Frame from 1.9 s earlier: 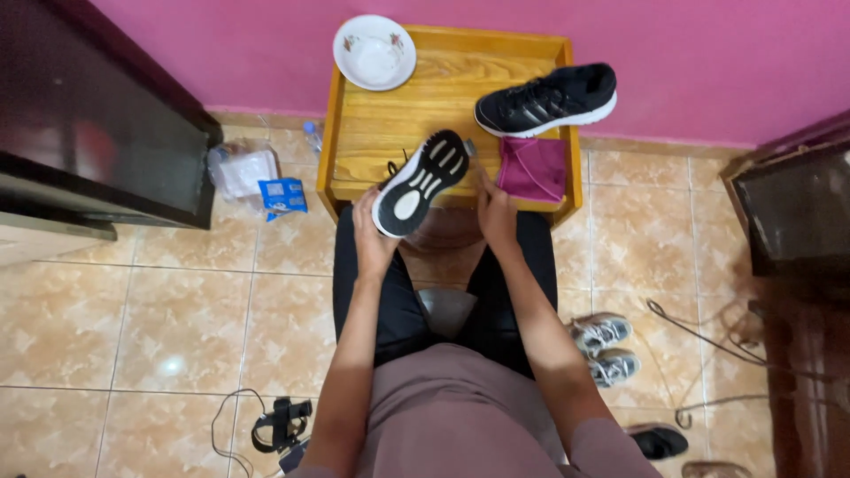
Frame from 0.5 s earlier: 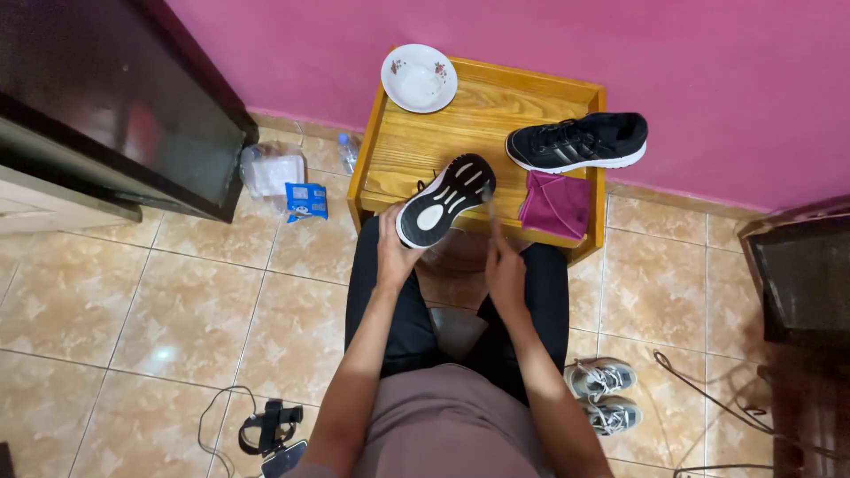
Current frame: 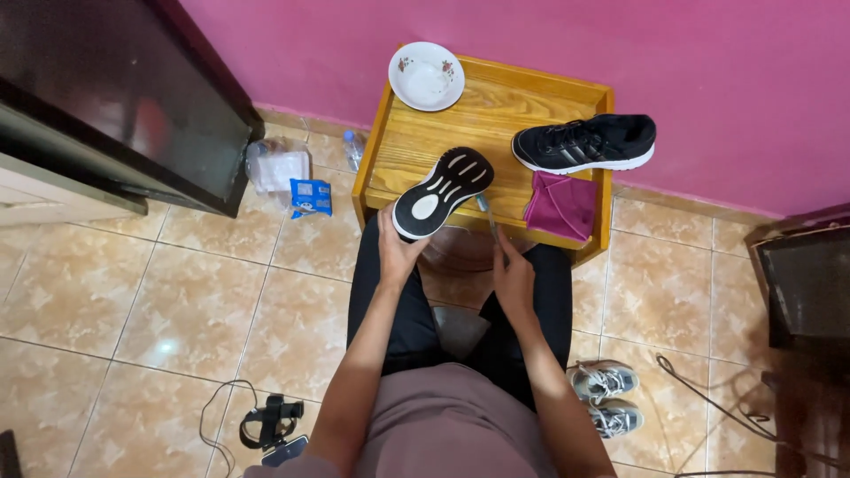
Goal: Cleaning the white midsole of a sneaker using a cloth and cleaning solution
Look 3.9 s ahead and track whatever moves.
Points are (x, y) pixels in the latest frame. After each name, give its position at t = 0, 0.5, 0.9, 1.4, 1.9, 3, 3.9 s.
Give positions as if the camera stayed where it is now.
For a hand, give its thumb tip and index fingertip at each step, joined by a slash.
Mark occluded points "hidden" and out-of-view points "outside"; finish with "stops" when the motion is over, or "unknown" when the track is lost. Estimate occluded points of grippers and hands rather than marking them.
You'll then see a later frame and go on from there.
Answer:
black sneaker with white midsole: (444, 194) (443, 198) (443, 196) (445, 203) (452, 213) stops
teal toothbrush: (491, 222) (499, 205) (500, 208) (503, 202) (491, 215) (483, 195) (485, 200)
left hand: (436, 233)/(402, 200) (437, 237)/(407, 201) (434, 236)/(402, 202) (438, 239)/(406, 206) (436, 255)/(409, 219) stops
right hand: (502, 250)/(502, 226) (501, 229)/(505, 206) (501, 230)/(504, 207) (505, 227)/(507, 207) (497, 245)/(497, 222) (492, 227)/(491, 203) (490, 226)/(485, 202)

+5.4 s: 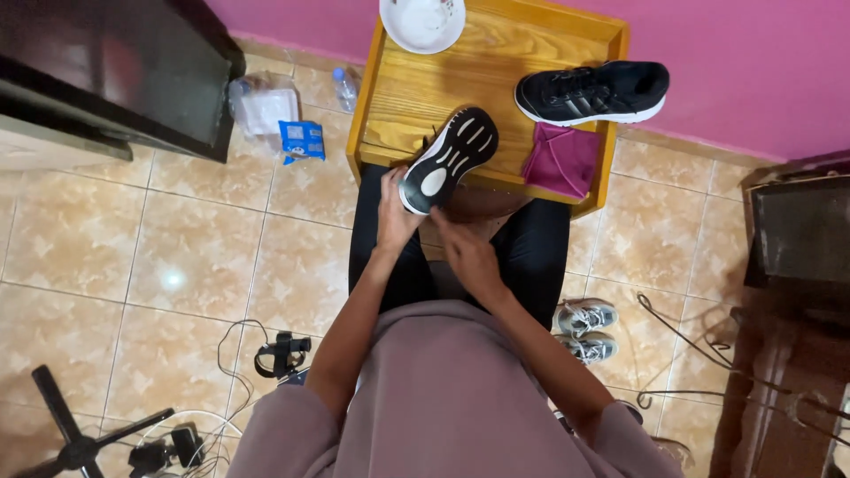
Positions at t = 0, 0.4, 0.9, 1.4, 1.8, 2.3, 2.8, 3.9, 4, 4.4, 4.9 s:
teal toothbrush: (433, 207) (451, 177) (432, 221) (431, 207) (426, 223) (428, 228) (432, 205) (442, 204) (438, 217) (442, 218) (464, 183)
right hand: (445, 235)/(435, 212) (464, 213)/(461, 187) (446, 249)/(437, 228) (451, 238)/(439, 210) (452, 254)/(436, 227) (449, 257)/(435, 235) (446, 235)/(437, 213) (453, 241)/(449, 215) (453, 255)/(448, 227) (457, 254)/(451, 235) (476, 222)/(474, 196)

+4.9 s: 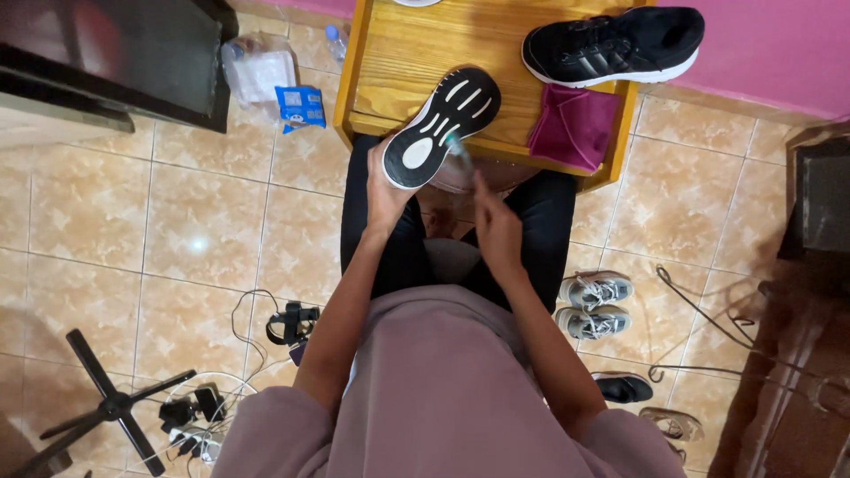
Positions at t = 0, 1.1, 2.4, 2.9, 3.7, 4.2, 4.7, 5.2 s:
teal toothbrush: (465, 159) (498, 141) (513, 110) (509, 115) (513, 137) (513, 111) (549, 116) (484, 112)
right hand: (478, 202)/(476, 173) (502, 180)/(505, 152) (515, 146)/(521, 112) (513, 149)/(517, 117) (513, 172)/(517, 136) (512, 145)/(510, 119) (541, 158)/(550, 127) (491, 159)/(488, 121)

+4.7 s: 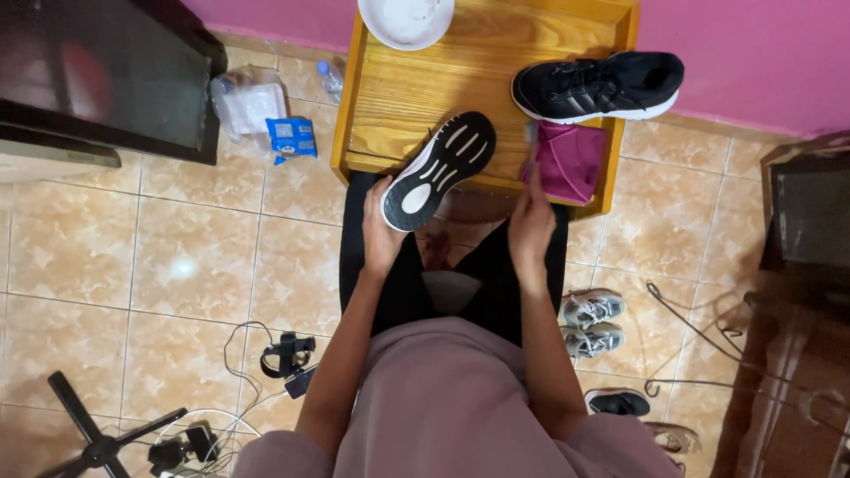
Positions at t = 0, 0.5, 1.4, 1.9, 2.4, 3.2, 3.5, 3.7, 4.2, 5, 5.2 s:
teal toothbrush: (533, 154) (471, 150) (480, 158) (482, 156) (468, 172) (471, 166) (496, 148) (473, 179) (483, 175) (486, 195) (501, 165)
right hand: (526, 193)/(534, 164) (478, 194)/(474, 159) (490, 197)/(488, 164) (494, 192)/(489, 157) (486, 210)/(478, 176) (478, 210)/(481, 176) (501, 184)/(504, 152) (482, 219)/(483, 184) (492, 213)/(491, 187) (496, 234)/(498, 201) (504, 202)/(508, 173)

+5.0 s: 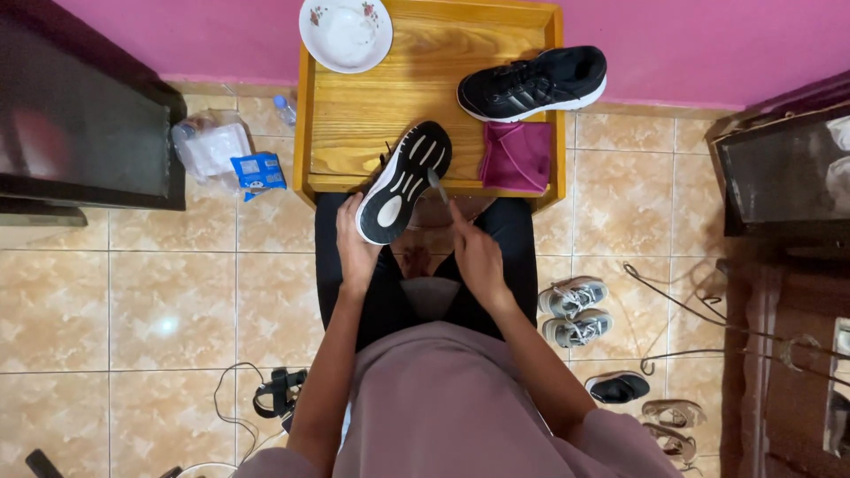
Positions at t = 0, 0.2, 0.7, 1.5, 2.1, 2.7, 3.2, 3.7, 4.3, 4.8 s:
teal toothbrush: (444, 197) (453, 166) (457, 166) (442, 200) (429, 213) (423, 197) (421, 201) (404, 199) (407, 203) (411, 202)
right hand: (459, 232)/(456, 200) (462, 201)/(462, 173) (466, 199)/(467, 172) (457, 233)/(454, 203) (451, 248)/(440, 216) (441, 229)/(433, 200) (447, 237)/(436, 208) (430, 238)/(420, 208) stops

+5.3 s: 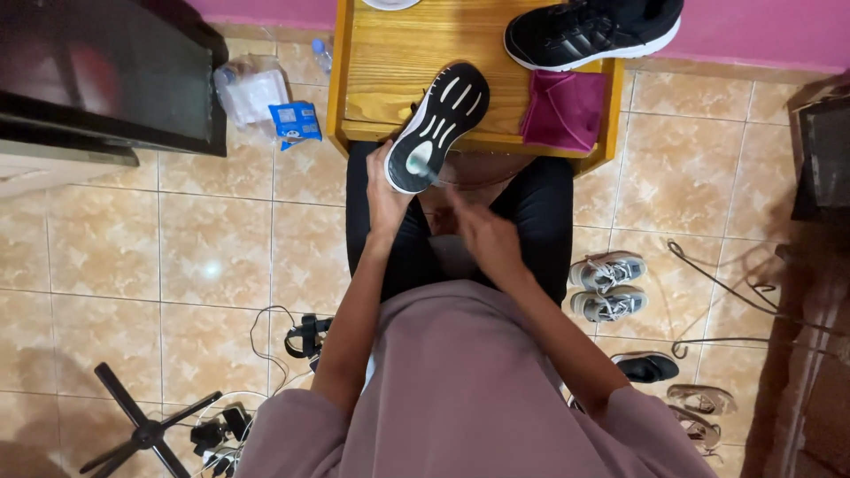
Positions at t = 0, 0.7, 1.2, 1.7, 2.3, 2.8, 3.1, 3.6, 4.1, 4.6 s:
teal toothbrush: (438, 182) (449, 177) (435, 184) (483, 152) outside outside stops
magenta cloth: (563, 109) (563, 109) (563, 109) (563, 109) (563, 109) (563, 109) (568, 113) (472, 85) (411, 175) (469, 92)
right hand: (459, 217)/(447, 203) (471, 212)/(462, 187) (459, 221)/(449, 196) (495, 189)/(493, 161) (459, 20)/(461, 5) (537, 96)/(556, 76) (560, 134)/(576, 117) (472, 91)/(482, 73) (417, 191)/(415, 158) (471, 89)/(482, 80)

